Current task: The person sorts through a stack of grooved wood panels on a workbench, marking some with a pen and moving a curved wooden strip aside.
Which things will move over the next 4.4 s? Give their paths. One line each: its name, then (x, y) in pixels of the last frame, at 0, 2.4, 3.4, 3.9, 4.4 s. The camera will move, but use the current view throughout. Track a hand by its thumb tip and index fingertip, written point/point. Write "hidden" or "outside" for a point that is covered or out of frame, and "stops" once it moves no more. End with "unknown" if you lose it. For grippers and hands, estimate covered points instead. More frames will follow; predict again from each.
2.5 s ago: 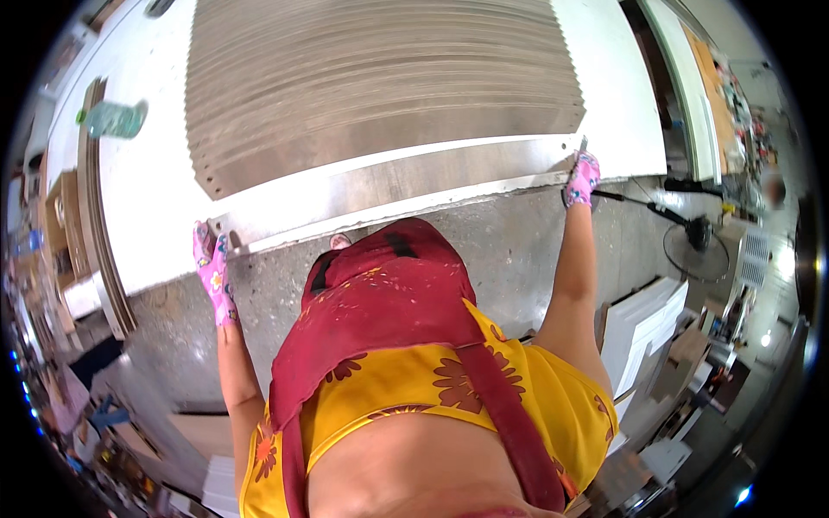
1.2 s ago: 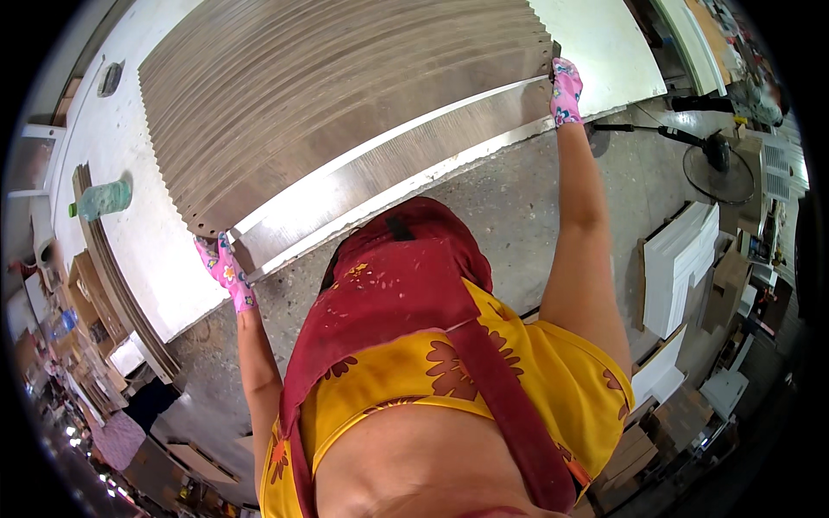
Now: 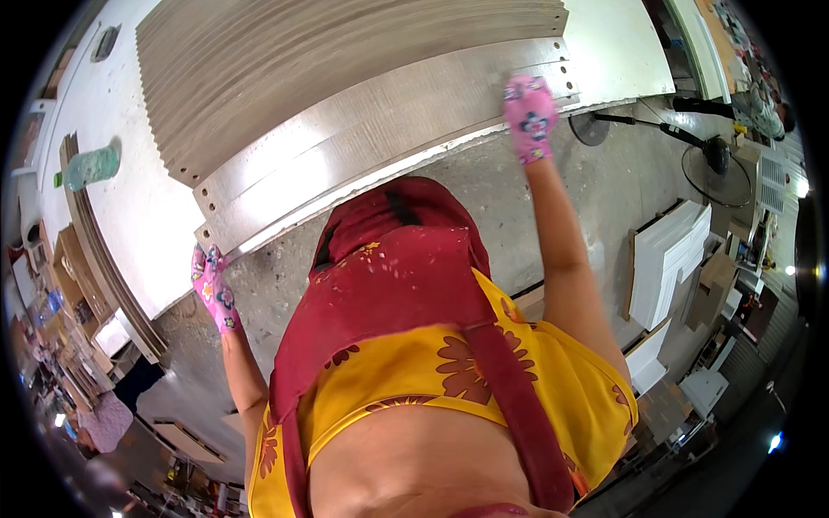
thin metal scraper blade: hidden hidden (619, 64) (611, 79) hidden
long wood-grain plank with drilled holes: (382, 140) (371, 139) (369, 138) (369, 147) (401, 126)
left hand: (213, 252)/(201, 243) (206, 245)/(211, 233) (197, 251)/(189, 243) (233, 252)/(203, 227) (238, 240)/(219, 208)
right hand: (511, 86)/(516, 89) (246, 247)/(253, 247) (613, 71)/(606, 66) (610, 89)/(610, 87) (339, 181)/(334, 174)

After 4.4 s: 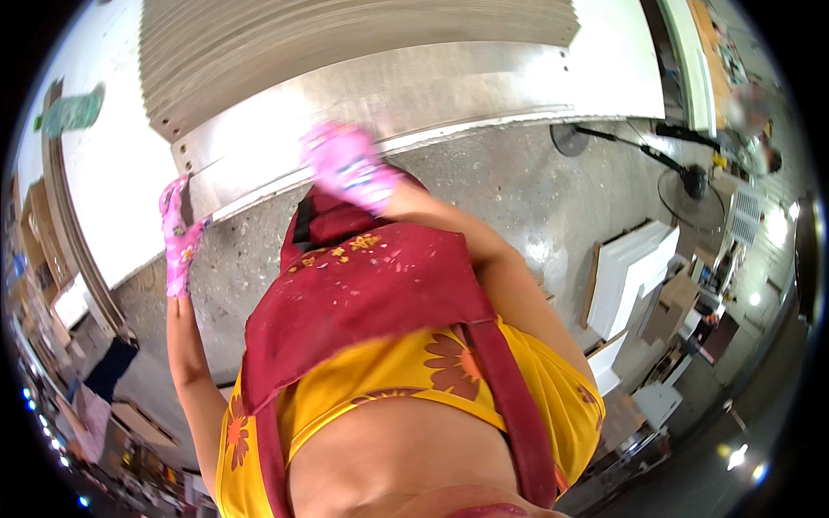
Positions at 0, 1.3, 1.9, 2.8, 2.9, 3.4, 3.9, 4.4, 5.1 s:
thin metal scraper blade: hidden (570, 43) (619, 60) hidden hidden hidden (338, 103) (173, 205) (556, 83)
long wood-grain plank with drilled holes: (389, 107) (377, 121) hidden hidden hidden hidden hidden hidden hidden
long wood-grain plank with drilled holes: (369, 71) (366, 86) (388, 115) (391, 115) (376, 119) (343, 127) (322, 130) (326, 132) (388, 119)
left hand: (204, 217)/(187, 179) (165, 187)/(161, 173) (144, 223)/(129, 204) (195, 225)/(170, 191) (194, 225)/(170, 193) (172, 231)/(165, 215) (175, 224)/(175, 206) (157, 225)/(153, 207) (169, 212)/(154, 194)
right hand: (320, 158)/(315, 149) (570, 54)/(569, 51) (617, 74)/(616, 69) (350, 153)/(351, 147) (299, 181)/(300, 177) (368, 123)/(370, 123) (342, 128)/(344, 131) (185, 222)/(186, 214) (555, 95)/(557, 99)

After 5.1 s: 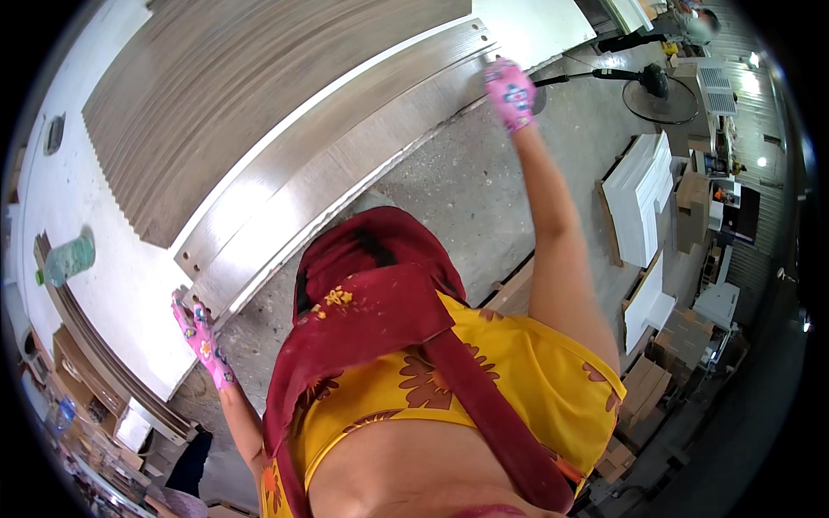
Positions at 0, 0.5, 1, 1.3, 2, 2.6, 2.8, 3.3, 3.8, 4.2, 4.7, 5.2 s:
thin metal scraper blade: (490, 58) (497, 46) (536, 42) (538, 52) (261, 267) (482, 36) (485, 31) (527, 14) (486, 60) (232, 241) (183, 301) (468, 61)
long wood-grain plank with drilled holes: (356, 155) (361, 154) (358, 147) (377, 143) (335, 170) (337, 173) (337, 173) (337, 173) hidden hidden hidden hidden
long wood-grain plank with drilled holes: (326, 118) (326, 118) (326, 118) (326, 118) (326, 118) (316, 132) (321, 137) (318, 140) (340, 172) (339, 155) (322, 168) (348, 157)
left hand: (196, 304)/(177, 293) (194, 312)/(186, 302) (182, 330)/(174, 319) (208, 313)/(182, 307) (212, 315)/(191, 307) (164, 278)/(159, 266) (164, 262)/(162, 250) (141, 327)/(130, 309) (210, 310)/(184, 299) (222, 307)/(186, 294) (229, 308)/(176, 290) (222, 316)/(181, 288)
right hand: (493, 70)/(497, 73) (504, 54)/(505, 56) (533, 49)/(529, 46) (539, 59)/(540, 61) (292, 272)/(288, 268) (487, 31)/(486, 33) (492, 36)/(492, 37) (537, 26)/(534, 22) (492, 67)/(496, 69) (249, 271)/(251, 267) (212, 323)/(212, 309) (468, 73)/(472, 72)

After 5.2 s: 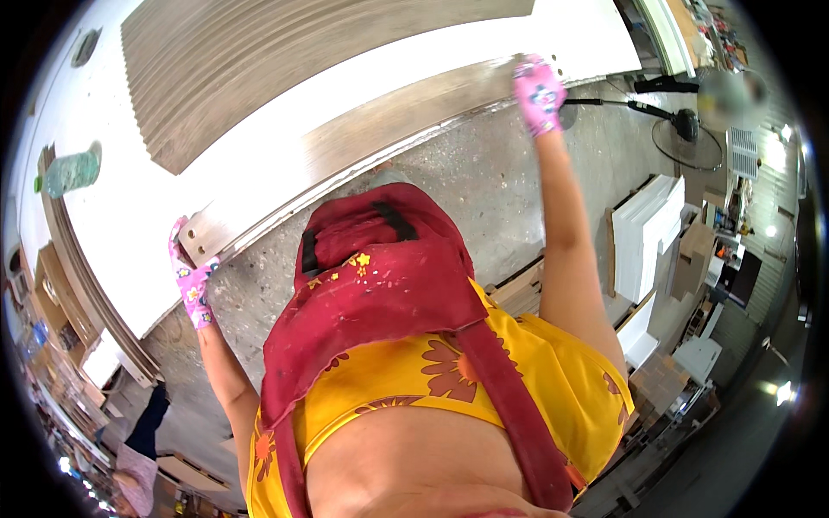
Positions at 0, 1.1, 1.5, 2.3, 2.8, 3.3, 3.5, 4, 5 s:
thin metal scraper blade: (518, 58) (543, 48) (561, 50) (594, 56) (581, 57) (381, 121) (270, 187) (574, 66) (423, 94)
long wood-grain plank with drilled holes: (376, 126) (359, 145) (363, 143) (358, 126) (379, 144) (374, 141) (383, 128) (386, 138) (364, 142)
left hand: (217, 256)/(180, 220) (193, 254)/(179, 243) (196, 253)/(181, 248) (169, 265)/(158, 242) (216, 252)/(179, 234) (228, 240)/(196, 207) (228, 247)/(193, 217) stops
right hand: (516, 68)/(519, 69) (546, 64)/(546, 66) (463, 130)/(458, 123) (594, 58)/(583, 50) (579, 67)/(580, 68) (407, 124)/(407, 122) (305, 191)/(304, 185) (572, 80)/(569, 82) (379, 132)/(383, 136)

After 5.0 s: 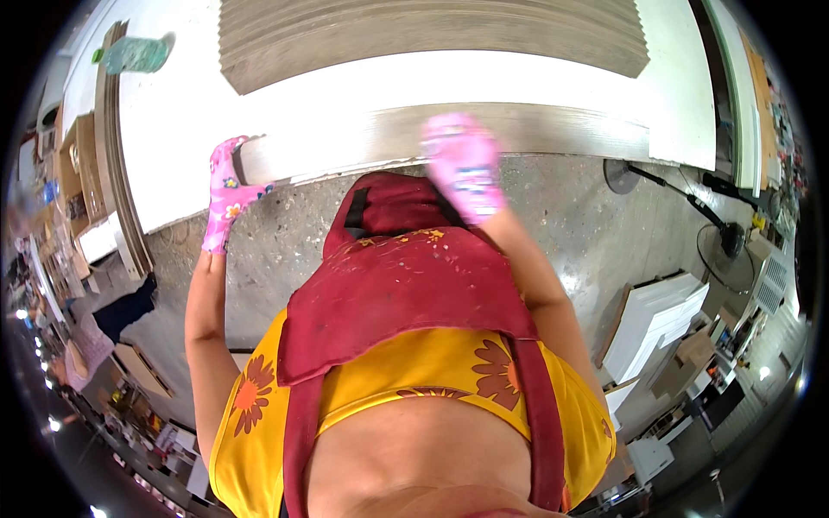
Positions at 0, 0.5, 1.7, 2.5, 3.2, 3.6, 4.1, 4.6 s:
thin metal scraper blade: (513, 114) (405, 110) (384, 84) (607, 127) (648, 130) (653, 136) (653, 114) (655, 108)
long wood-grain plank with drilled holes: (434, 132) (383, 135) (343, 144) (442, 129) (458, 131) (434, 131) (421, 161) (416, 166)
left hand: (267, 180)/(244, 138) (235, 174)/(234, 158) (242, 171)/(238, 150) (231, 180)/(224, 159) (232, 179)/(226, 164) (255, 162)/(242, 143) (261, 210)/(247, 207) (272, 222)/(267, 210)
right hand: (456, 132)/(458, 137) (414, 127)/(414, 126) (389, 98)/(393, 109) (603, 139)/(606, 145) (650, 136)/(647, 138) (655, 140)/(648, 139) (656, 123)/(649, 119) (658, 119)/(652, 115)

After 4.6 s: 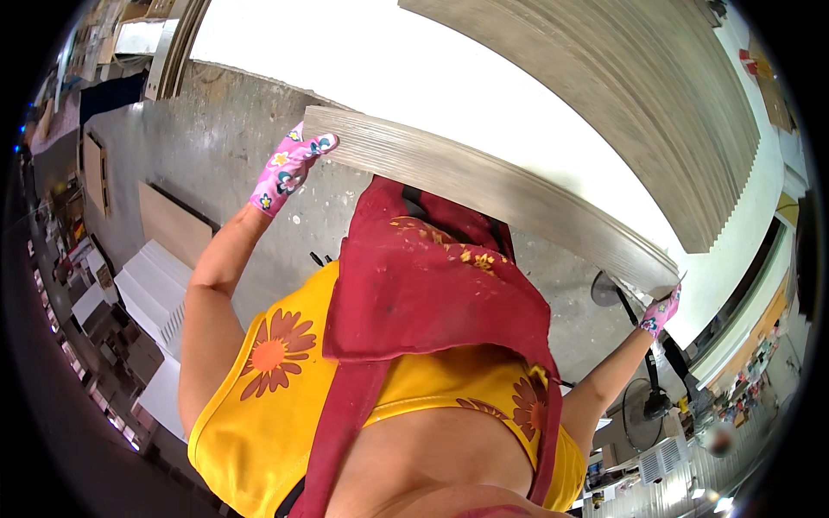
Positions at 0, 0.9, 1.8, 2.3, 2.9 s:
thin metal scraper blade: (681, 277) hidden (670, 270) (653, 272) (701, 262)
long wood-grain plank with drilled holes: (492, 188) (495, 192) (553, 202) (548, 175) (568, 176)
left hand: (331, 139)/(330, 122) (326, 142)/(325, 123) (304, 102)/(304, 94) (319, 39)/(303, 40) (548, 78)/(556, 89)
right hand: (678, 287)/(675, 279) (662, 290)/(669, 282) (667, 276)/(663, 271) (649, 284)/(648, 278) (696, 272)/(697, 263)

